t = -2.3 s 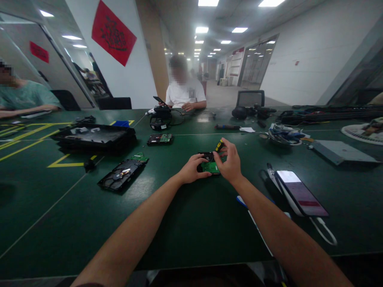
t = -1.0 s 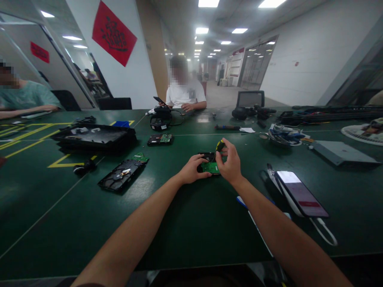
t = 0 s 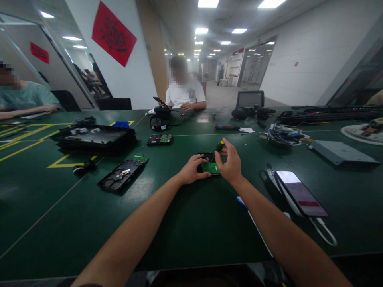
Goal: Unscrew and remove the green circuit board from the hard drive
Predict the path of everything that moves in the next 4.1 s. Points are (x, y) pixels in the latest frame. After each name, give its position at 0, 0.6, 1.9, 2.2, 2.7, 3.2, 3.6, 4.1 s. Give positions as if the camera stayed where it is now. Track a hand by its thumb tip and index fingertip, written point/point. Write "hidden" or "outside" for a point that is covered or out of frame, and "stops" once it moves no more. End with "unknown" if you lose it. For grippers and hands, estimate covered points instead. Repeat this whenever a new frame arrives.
right hand: (217, 153)/(224, 138) (216, 153)/(223, 138) (217, 153)/(222, 138) (217, 153)/(222, 138) (223, 145)/(223, 140) (223, 145)/(221, 142) (223, 145)/(218, 145) (225, 145)/(218, 144)

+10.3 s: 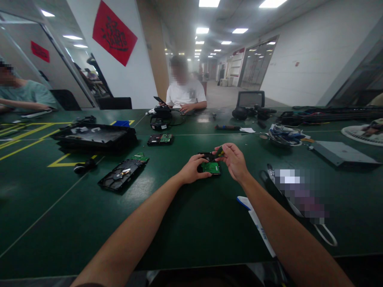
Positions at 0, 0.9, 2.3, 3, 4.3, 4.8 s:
right hand: (224, 146)/(221, 146) (222, 147)/(221, 148) (226, 145)/(219, 144) (224, 145)/(220, 146) (219, 149)/(219, 142) (215, 153)/(219, 145)

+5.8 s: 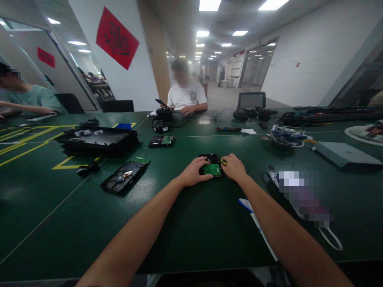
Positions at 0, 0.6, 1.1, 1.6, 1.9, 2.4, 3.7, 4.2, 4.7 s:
yellow and black screwdriver: (224, 162) (227, 162) (230, 161) (233, 161) (231, 161) (222, 161) (222, 164) (223, 165) (234, 152)
right hand: (222, 162)/(222, 160) (227, 163)/(226, 161) (228, 162)/(231, 161) (233, 162)/(234, 161) (230, 162)/(230, 160) (220, 160)/(220, 160) (219, 163)/(219, 163) (222, 166)/(218, 164) (231, 151)/(231, 144)

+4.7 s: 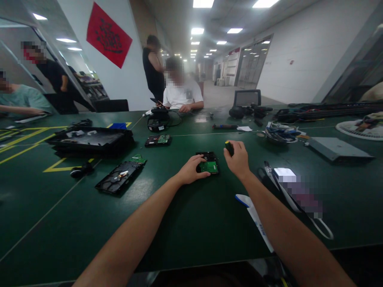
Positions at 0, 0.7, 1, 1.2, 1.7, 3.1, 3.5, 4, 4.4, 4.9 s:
yellow and black screwdriver: (230, 148) (230, 144) (227, 143) stops
right hand: (227, 148)/(228, 141) (227, 147)/(234, 134) (221, 149)/(230, 134) stops

